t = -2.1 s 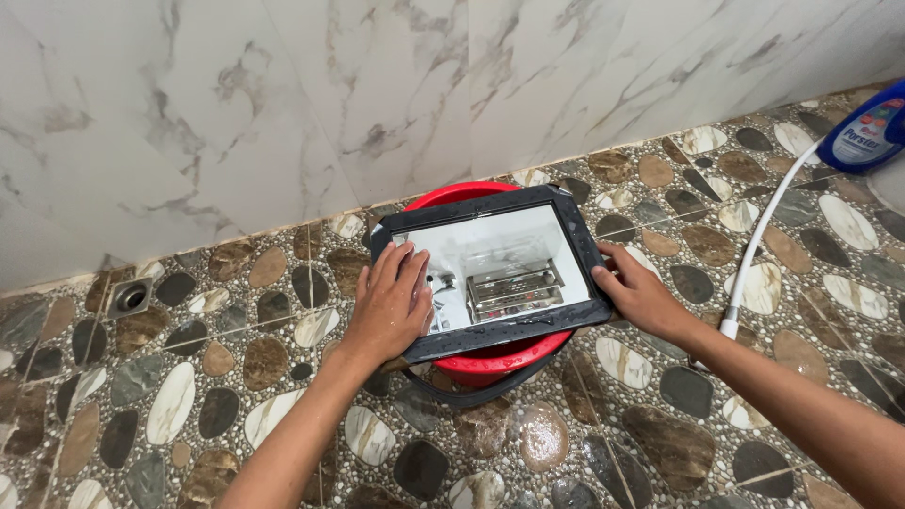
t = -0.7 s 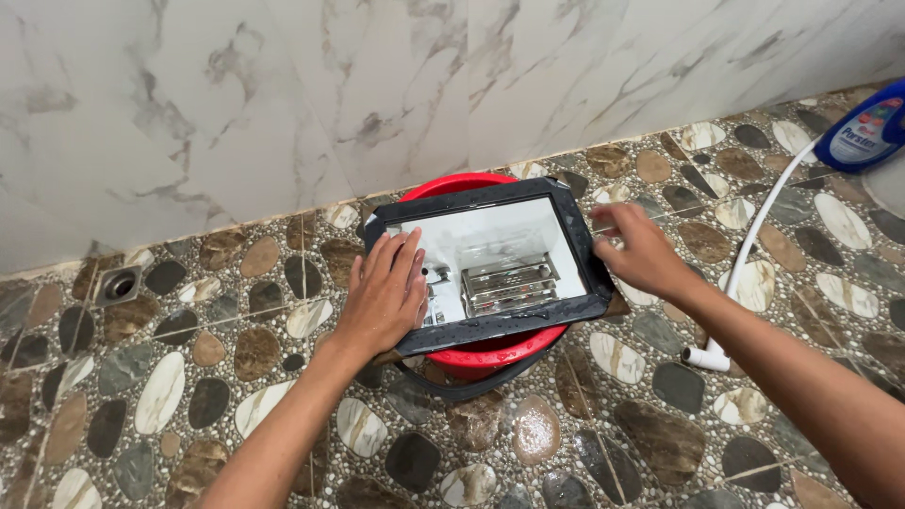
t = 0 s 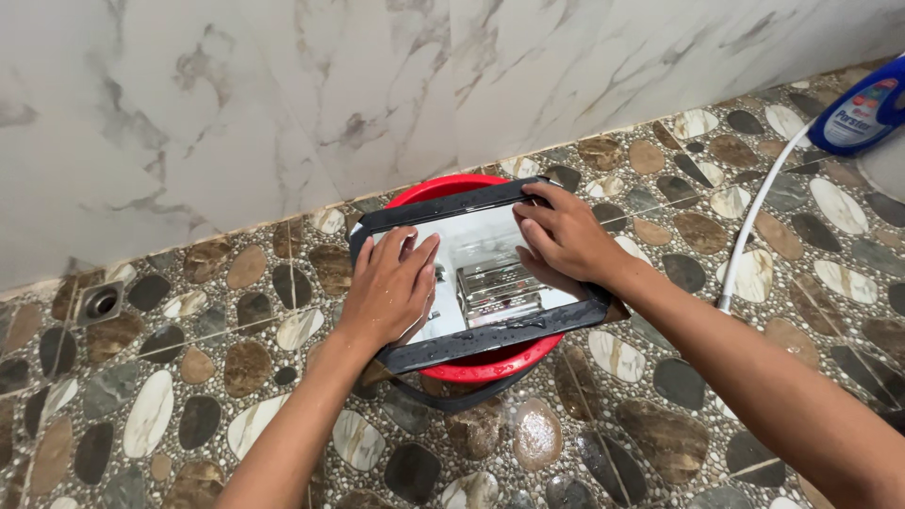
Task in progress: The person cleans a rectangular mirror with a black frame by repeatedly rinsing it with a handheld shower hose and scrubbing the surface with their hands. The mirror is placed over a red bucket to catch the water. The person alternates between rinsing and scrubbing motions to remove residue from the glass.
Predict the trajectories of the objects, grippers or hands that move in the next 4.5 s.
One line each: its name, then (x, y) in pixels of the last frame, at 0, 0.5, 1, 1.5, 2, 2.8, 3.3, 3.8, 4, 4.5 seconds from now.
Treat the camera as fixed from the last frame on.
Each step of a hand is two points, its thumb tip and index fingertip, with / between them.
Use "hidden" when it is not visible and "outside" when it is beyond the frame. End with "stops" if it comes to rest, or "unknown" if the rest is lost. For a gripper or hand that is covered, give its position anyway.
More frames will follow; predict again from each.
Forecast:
left hand: (427, 271)/(432, 238) (431, 272)/(424, 250) (446, 281)/(448, 257) (452, 290)/(458, 256) (479, 323)/(485, 295) (477, 310)/(450, 269) (455, 296)/(425, 252) (534, 312)/(532, 271) (474, 281)/(453, 237) (497, 286)/(490, 249)
right hand: (530, 225)/(522, 210) (540, 214)/(539, 232) (538, 220)/(527, 214) (538, 219)/(527, 215) (539, 220)/(528, 215) (542, 218)/(532, 215) (563, 196)/(553, 167) (559, 203)/(551, 167) stops

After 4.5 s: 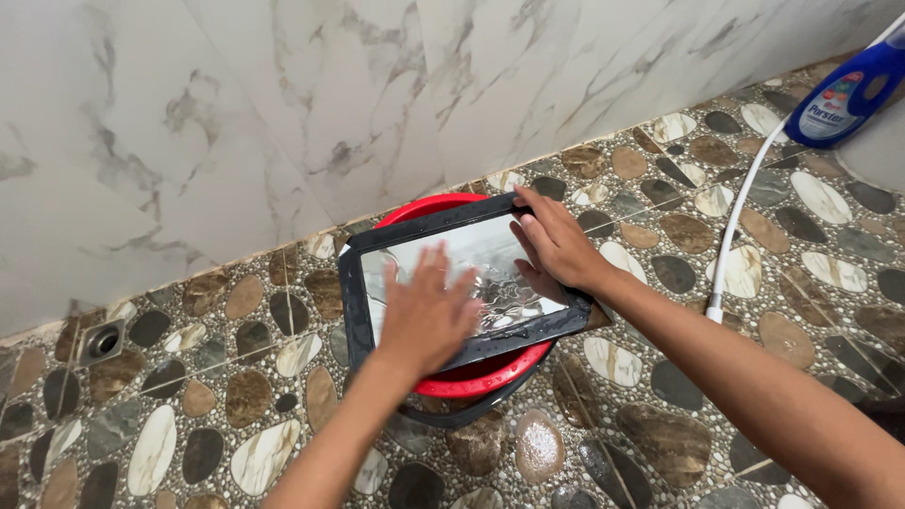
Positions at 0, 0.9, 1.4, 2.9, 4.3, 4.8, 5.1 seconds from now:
white handheld sprayer with hose: (714, 314) (714, 314) (714, 314) (706, 328) (753, 313) stops
left hand: (476, 302)/(469, 266) (444, 311)/(421, 266) (457, 309)/(431, 262) (422, 309)/(425, 266) (398, 283)/(399, 249) (371, 263)/(393, 245) (373, 264)/(393, 245)
right hand: (529, 221)/(519, 188) (530, 223)/(520, 192) (530, 223)/(520, 193) (689, 334)/(713, 341) (757, 321)/(751, 327) (752, 327)/(746, 332) (755, 331)/(749, 335)

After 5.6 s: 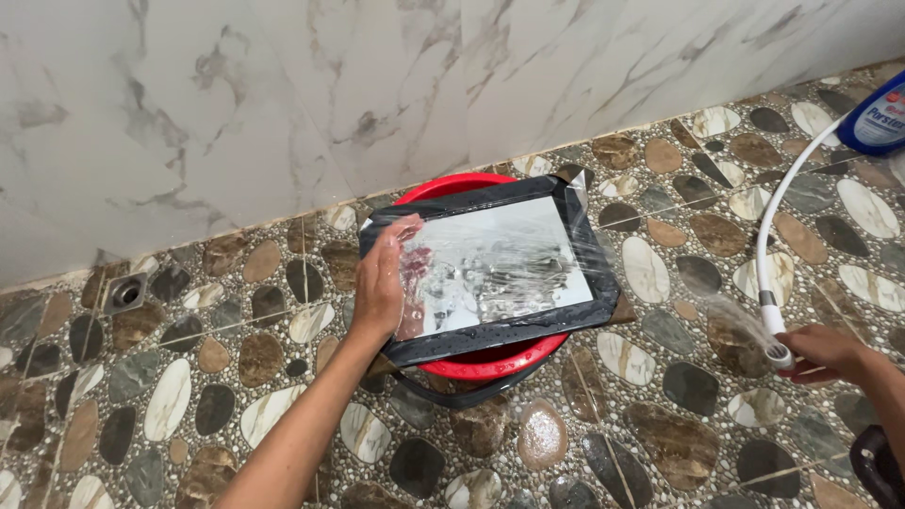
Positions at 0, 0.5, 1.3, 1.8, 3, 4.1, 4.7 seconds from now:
white handheld sprayer with hose: (774, 324) (775, 325) (774, 323) (775, 322) (770, 324) (764, 340) (746, 344)
left hand: (389, 238)/(413, 222) (390, 238)/(414, 223) (391, 238)/(416, 224) (392, 236)/(419, 222) (379, 223)/(418, 218) (434, 270)/(434, 242) (408, 278)/(394, 240)
right hand: (769, 335)/(765, 349) (769, 336)/(769, 352) (766, 335)/(768, 349) (769, 333)/(772, 348) (762, 335)/(762, 352) (736, 347)/(766, 349) (722, 359)/(749, 358)

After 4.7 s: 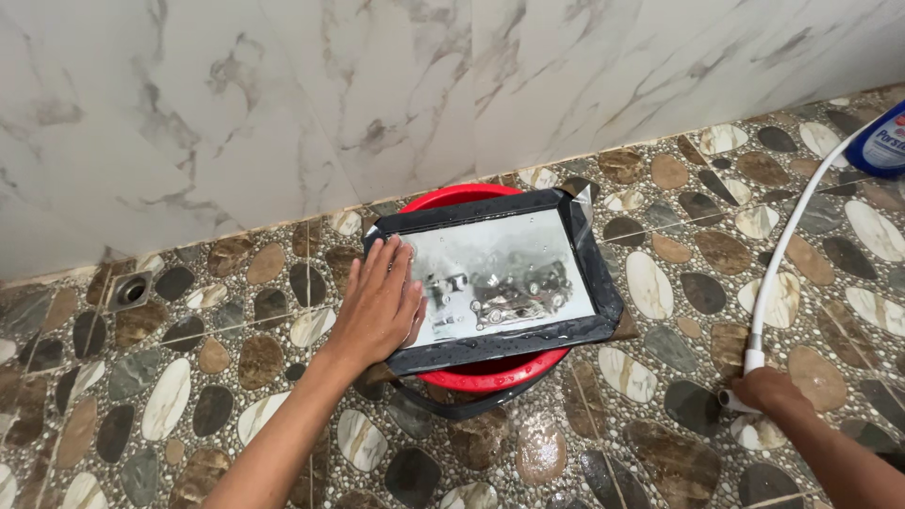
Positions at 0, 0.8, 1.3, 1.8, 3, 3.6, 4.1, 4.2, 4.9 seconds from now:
white handheld sprayer with hose: (752, 365) (727, 367) stops
left hand: (415, 286)/(402, 247) (426, 291)/(413, 248) (446, 308)/(454, 259) (448, 311)/(457, 265) (475, 293)/(465, 245) (473, 292)/(461, 242) (477, 292)/(464, 241) (477, 292)/(464, 241) (442, 294)/(438, 252)
right hand: (726, 379)/(754, 380) (617, 231)/(617, 211) (496, 301)/(487, 238) (495, 308)/(481, 250) (494, 284)/(483, 247) (483, 291)/(476, 234) (488, 292)/(478, 235) (487, 292)/(479, 234) (523, 282)/(516, 248)

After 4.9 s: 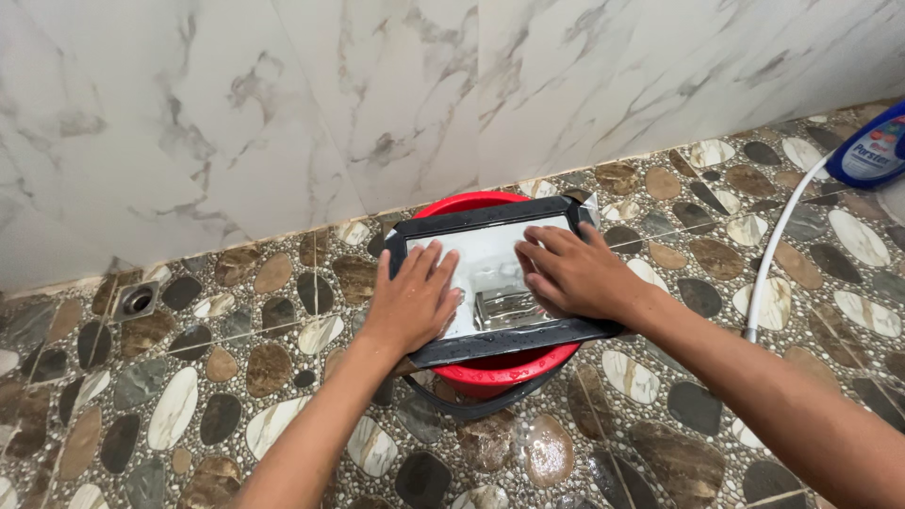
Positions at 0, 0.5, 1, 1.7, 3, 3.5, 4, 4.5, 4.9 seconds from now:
left hand: (455, 292)/(450, 253) (429, 305)/(424, 277) (475, 331)/(485, 304) (454, 302)/(436, 267) (407, 255)/(396, 227) (407, 258)/(398, 230) (407, 258)/(401, 231) stops
right hand: (533, 280)/(525, 248) (565, 279)/(561, 262) (529, 336)/(514, 316) (538, 298)/(539, 253) (462, 268)/(488, 219) (509, 307)/(499, 262) (420, 321)/(416, 264) (533, 285)/(547, 236) (414, 329)/(408, 277)

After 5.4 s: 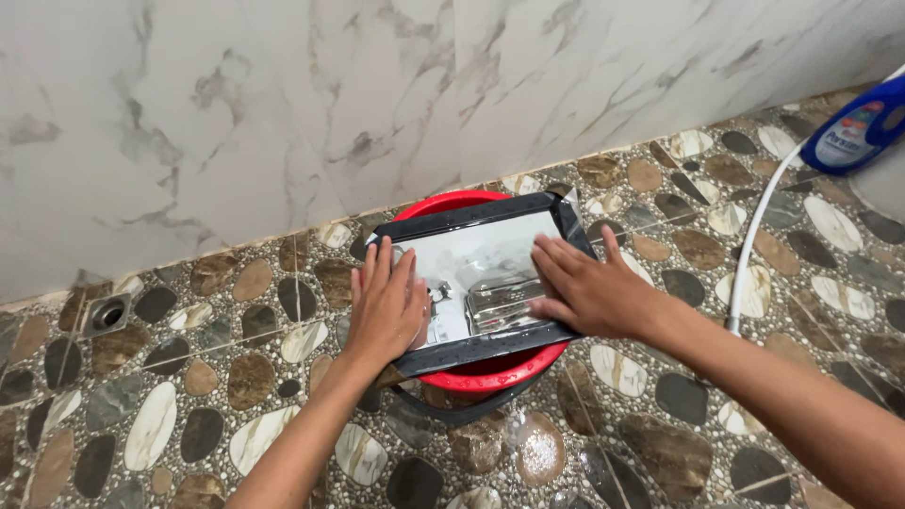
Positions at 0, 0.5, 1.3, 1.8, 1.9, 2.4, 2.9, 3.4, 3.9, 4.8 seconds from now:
white handheld sprayer with hose: (733, 329) (733, 329) (733, 329) (733, 329) (733, 329) (733, 329) (724, 329) (741, 326) (762, 332) (767, 339)
left hand: (421, 285)/(410, 251) (493, 314)/(482, 272) (445, 309)/(436, 277) (438, 307)/(437, 278) (438, 306)/(438, 277) (434, 286)/(431, 272) (436, 286)/(437, 259) (436, 282)/(437, 255) (420, 275)/(420, 244) (413, 273)/(415, 244)
right hand: (535, 303)/(536, 246) (555, 274)/(546, 233) (560, 268)/(562, 225) (549, 243)/(552, 203) (547, 245)/(549, 205) (670, 297)/(683, 292) (706, 353)/(734, 366) (718, 359)/(744, 373) (752, 341)/(741, 350) (750, 342)/(744, 357)

